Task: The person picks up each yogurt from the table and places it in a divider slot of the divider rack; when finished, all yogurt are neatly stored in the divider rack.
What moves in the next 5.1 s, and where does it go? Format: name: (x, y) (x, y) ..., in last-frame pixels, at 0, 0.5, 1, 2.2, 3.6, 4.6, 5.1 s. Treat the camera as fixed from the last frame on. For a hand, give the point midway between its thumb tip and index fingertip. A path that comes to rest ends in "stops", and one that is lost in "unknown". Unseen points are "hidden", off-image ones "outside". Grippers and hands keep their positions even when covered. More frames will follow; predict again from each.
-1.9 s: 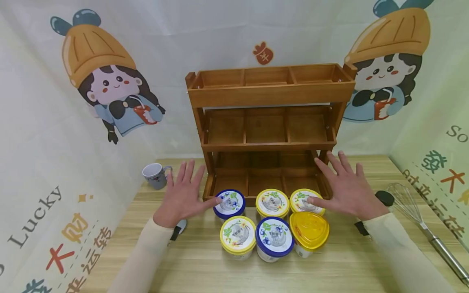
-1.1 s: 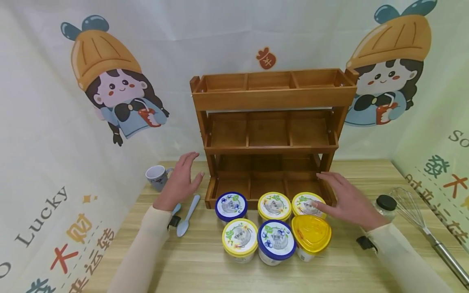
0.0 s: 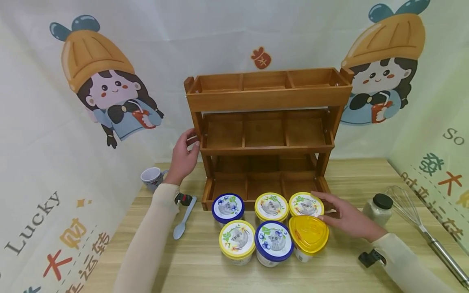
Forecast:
yogurt cup with round yellow-rimmed lid: (306, 208) (306, 208) (308, 209) (308, 182) (300, 184) stops
right hand: (302, 201) (301, 202) (301, 202) (301, 177) (294, 180) (305, 197) (301, 215)

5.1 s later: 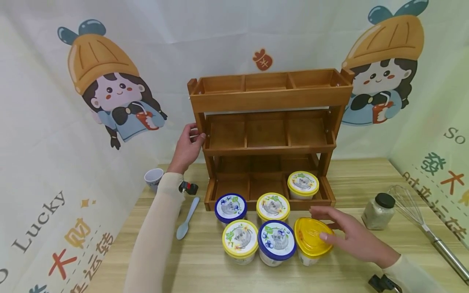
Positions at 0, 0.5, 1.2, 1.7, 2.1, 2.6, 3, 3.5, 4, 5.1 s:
yogurt cup with triangular yellow lid: (312, 239) (312, 239) (318, 226) (314, 204) (303, 191) (284, 174) (273, 170) (263, 174) (260, 178) (262, 179)
right hand: (303, 215) (304, 230) (306, 216) (303, 197) (292, 186) (276, 172) (265, 169) (257, 172) (255, 177) (264, 178)

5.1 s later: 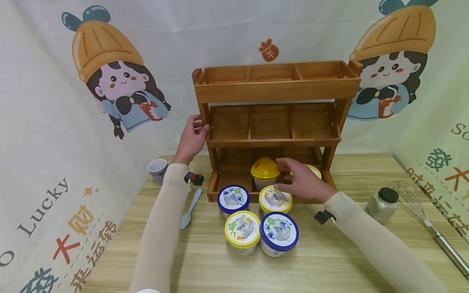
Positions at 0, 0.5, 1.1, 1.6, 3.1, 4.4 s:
yogurt cup with round yellow-rimmed lid: (276, 201) (276, 201) (276, 201) (274, 201) (269, 177) (227, 166)
right hand: (267, 171) (274, 185) (272, 195) (269, 196) (264, 173) (225, 162)

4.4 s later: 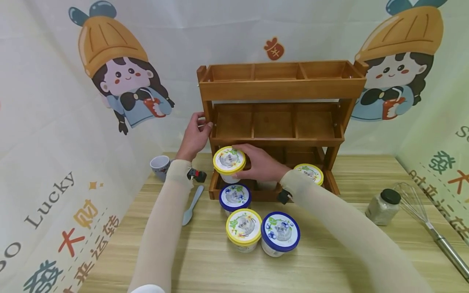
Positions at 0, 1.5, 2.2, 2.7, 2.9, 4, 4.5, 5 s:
yogurt cup with round yellow-rimmed lid: (229, 164) (228, 174) stops
yogurt cup with round blue-rimmed lid: (280, 233) (280, 233) (280, 233) (280, 233) (280, 233) (280, 233) (281, 232) (290, 211)
right hand: (228, 160) (224, 165) (232, 165) (247, 171) (252, 176) (271, 219) (272, 221) (280, 203)

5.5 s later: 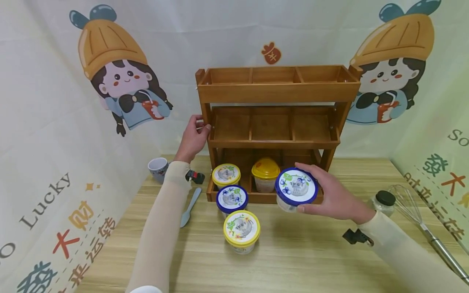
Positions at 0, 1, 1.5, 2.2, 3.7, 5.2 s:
yogurt cup with round blue-rimmed lid: (296, 189) (313, 131) (315, 119) (311, 124) stops
right hand: (285, 183) (303, 127) (304, 116) (299, 124) (283, 174) (238, 221)

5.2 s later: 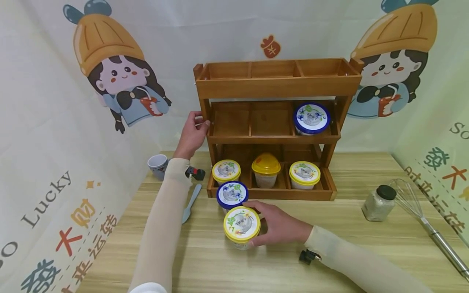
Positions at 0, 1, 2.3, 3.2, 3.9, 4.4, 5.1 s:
yogurt cup with round yellow-rimmed lid: (242, 227) (258, 207) (264, 125) (265, 119) stops
right hand: (239, 217) (254, 199) (260, 125) (260, 123) (264, 128) (265, 146) (241, 170)

